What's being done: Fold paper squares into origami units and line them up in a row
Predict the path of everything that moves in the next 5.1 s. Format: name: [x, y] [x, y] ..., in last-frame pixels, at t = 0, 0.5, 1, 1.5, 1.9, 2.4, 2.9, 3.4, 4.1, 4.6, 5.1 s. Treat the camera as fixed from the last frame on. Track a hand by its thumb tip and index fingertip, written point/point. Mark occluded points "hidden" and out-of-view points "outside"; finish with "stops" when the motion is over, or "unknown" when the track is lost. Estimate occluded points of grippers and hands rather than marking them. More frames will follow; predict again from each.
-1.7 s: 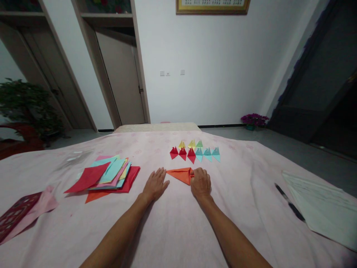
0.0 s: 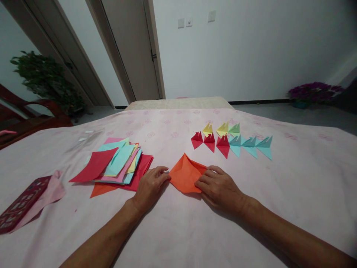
orange origami paper square: [187, 175] [190, 170] [189, 169] [191, 170] [196, 175] [197, 178] [198, 178] [199, 179] [202, 178] [200, 177] [202, 182]
left hand: [168, 179]/[169, 178] [169, 177]/[168, 180] [176, 187]/[181, 185] [174, 192]/[184, 180] [181, 192]/[189, 182] [181, 193]/[188, 184] [176, 185]/[182, 178] [175, 184]/[179, 179] [179, 190]/[185, 178] [173, 187]/[179, 176] [177, 175]/[180, 168]
right hand: [202, 190]/[199, 191] [201, 177]/[210, 184] [202, 177]/[208, 184] [204, 175]/[205, 159] [201, 166]/[201, 156] [198, 168]/[189, 163] [194, 168]/[191, 169] [206, 171]/[191, 172] [165, 181]/[167, 161] [182, 183]/[186, 166] [229, 171]/[222, 164]

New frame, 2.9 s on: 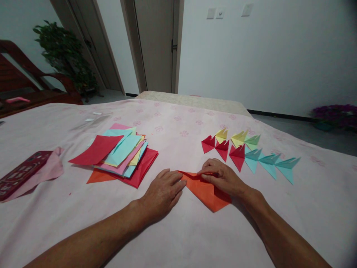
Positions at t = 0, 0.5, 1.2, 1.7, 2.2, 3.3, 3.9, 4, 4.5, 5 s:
orange origami paper square: [207, 189] [207, 190] [212, 190] [209, 187] [211, 193] [205, 187] [213, 199] [219, 205] [205, 217] [206, 217]
left hand: [181, 190]/[188, 184] [179, 189]/[184, 185] [183, 197]/[191, 185] [176, 192]/[185, 181] [183, 180]/[187, 173] [182, 182]/[182, 178] [190, 191]/[191, 179] [199, 205]/[197, 183] [182, 191]/[187, 194] [180, 196]/[193, 192]
right hand: [204, 176]/[199, 176] [217, 182]/[199, 179] [170, 186]/[175, 162] [187, 190]/[193, 172] [246, 189]/[236, 178] [218, 225]/[216, 199] [241, 208]/[226, 195] [243, 203]/[230, 193] [232, 209]/[225, 197] [227, 211]/[216, 195]

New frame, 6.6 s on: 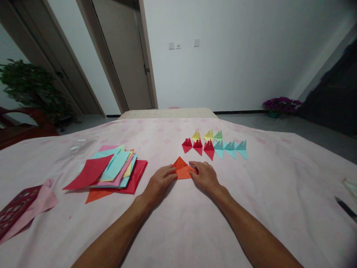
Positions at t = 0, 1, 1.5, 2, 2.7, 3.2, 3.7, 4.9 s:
orange origami paper square: [182, 169] [180, 172] [177, 177] [174, 176] [172, 177] [174, 174] [175, 175] [176, 178]
left hand: [172, 179]/[179, 175] [167, 183]/[167, 174] [167, 166]/[164, 163] [166, 169]/[155, 157] [169, 173]/[157, 156] [171, 178]/[171, 164] [171, 176]/[172, 168] [170, 173]/[176, 173]
right hand: [192, 171]/[190, 163] [194, 171]/[196, 172] [191, 166]/[192, 170] [194, 171]/[186, 164] [192, 181]/[182, 178] [193, 176]/[184, 177] [190, 180]/[181, 180] [187, 178]/[183, 175]

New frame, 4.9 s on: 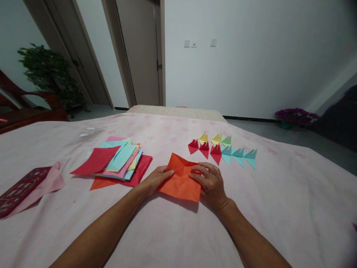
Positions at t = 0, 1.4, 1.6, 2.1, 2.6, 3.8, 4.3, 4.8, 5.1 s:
orange origami paper square: [182, 179] [180, 177] [181, 178] [186, 172] [197, 165] [182, 162] [187, 155] [186, 164] [185, 166]
left hand: [176, 172]/[181, 173] [179, 185]/[185, 179] [178, 186]/[184, 183] [172, 159]/[179, 163] [194, 174]/[191, 172] [173, 159]/[169, 155] [170, 157]/[168, 160] [172, 168]/[170, 169] [171, 170]/[170, 169]
right hand: [193, 180]/[190, 176] [190, 173]/[188, 174] [188, 171]/[188, 172] [193, 165]/[196, 164] [205, 157]/[204, 159] [193, 169]/[191, 169] [199, 163]/[200, 168] [199, 172]/[202, 176] [200, 171]/[204, 175]

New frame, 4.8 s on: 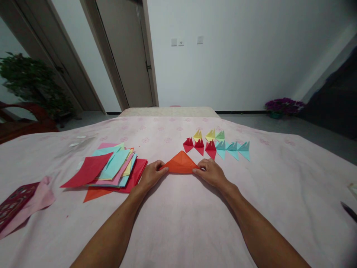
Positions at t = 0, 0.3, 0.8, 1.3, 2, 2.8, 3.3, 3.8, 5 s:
orange origami paper square: [181, 164] [181, 165] [181, 166] [181, 168] [184, 170] [186, 163] [183, 163] [183, 169] [181, 166]
left hand: [168, 169]/[165, 171] [167, 171]/[166, 171] [171, 176]/[171, 174] [177, 177]/[177, 174] [177, 176]/[178, 177] [179, 169]/[172, 153] [181, 172]/[172, 157] [181, 172]/[178, 170] [179, 168]/[179, 173]
right hand: [195, 170]/[199, 174] [196, 169]/[200, 173] [193, 172]/[194, 169] [193, 173]/[189, 171] [190, 166]/[189, 166] [194, 159]/[193, 159] [190, 164]/[188, 163] [189, 167]/[186, 166] [194, 169]/[182, 162]

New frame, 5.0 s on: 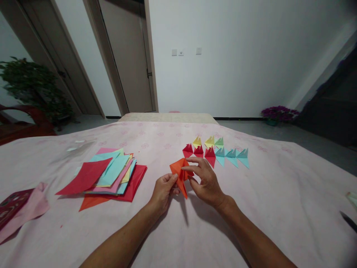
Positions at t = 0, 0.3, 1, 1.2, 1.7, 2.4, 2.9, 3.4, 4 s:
orange origami paper square: [181, 173] [181, 174] [183, 170] [184, 170] [182, 170] [178, 173] [179, 177] [183, 173] [167, 173]
left hand: [179, 175]/[179, 180] [178, 174]/[179, 179] [181, 176]/[181, 174] [179, 175]/[183, 174] [182, 177]/[183, 174] [173, 172]/[175, 176] [174, 170]/[176, 174] [183, 179]/[182, 179] [166, 180]/[166, 179]
right hand: [194, 177]/[183, 169] [192, 179]/[186, 179] [188, 176]/[186, 175] [189, 174]/[189, 173] [187, 171]/[192, 157] [182, 176]/[183, 177] [187, 172]/[185, 183] [192, 172]/[190, 181] [186, 171]/[182, 169]

